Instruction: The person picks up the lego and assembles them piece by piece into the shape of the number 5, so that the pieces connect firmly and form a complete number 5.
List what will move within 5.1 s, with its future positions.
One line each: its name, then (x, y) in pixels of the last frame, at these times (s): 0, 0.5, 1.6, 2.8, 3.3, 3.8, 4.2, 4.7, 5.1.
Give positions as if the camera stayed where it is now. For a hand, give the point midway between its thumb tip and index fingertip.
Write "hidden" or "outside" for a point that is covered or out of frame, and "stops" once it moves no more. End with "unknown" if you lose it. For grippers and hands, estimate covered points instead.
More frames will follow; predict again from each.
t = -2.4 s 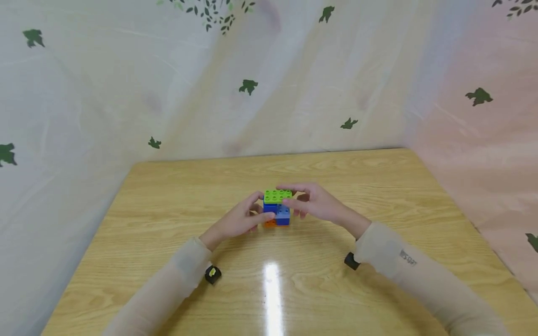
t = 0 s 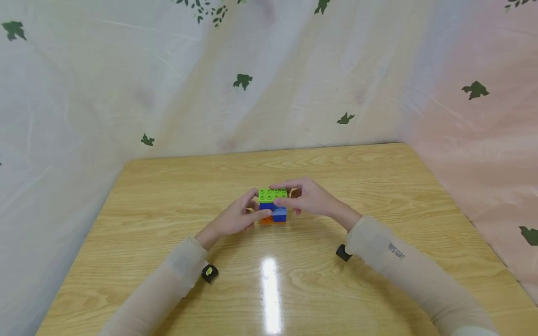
left hand: (271, 206) (271, 207) (271, 206) (263, 196) stops
right hand: (273, 196) (273, 197) (270, 197) (286, 197) stops

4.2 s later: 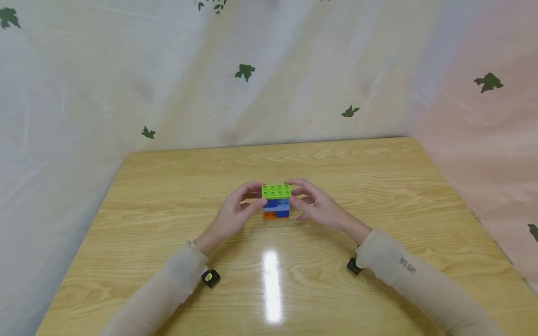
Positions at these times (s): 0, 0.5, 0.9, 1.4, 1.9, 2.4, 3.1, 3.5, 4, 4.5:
lime green lego plate: (276, 191) (276, 191) (276, 193) (276, 192) (274, 181) (273, 177) (272, 180) stops
left hand: (266, 193) (266, 194) (265, 194) (265, 194) (263, 186) (263, 183) (263, 185) (263, 186) stops
right hand: (289, 191) (287, 192) (287, 192) (287, 192) (286, 180) (285, 177) (283, 181) (284, 181) (283, 184) (279, 190)

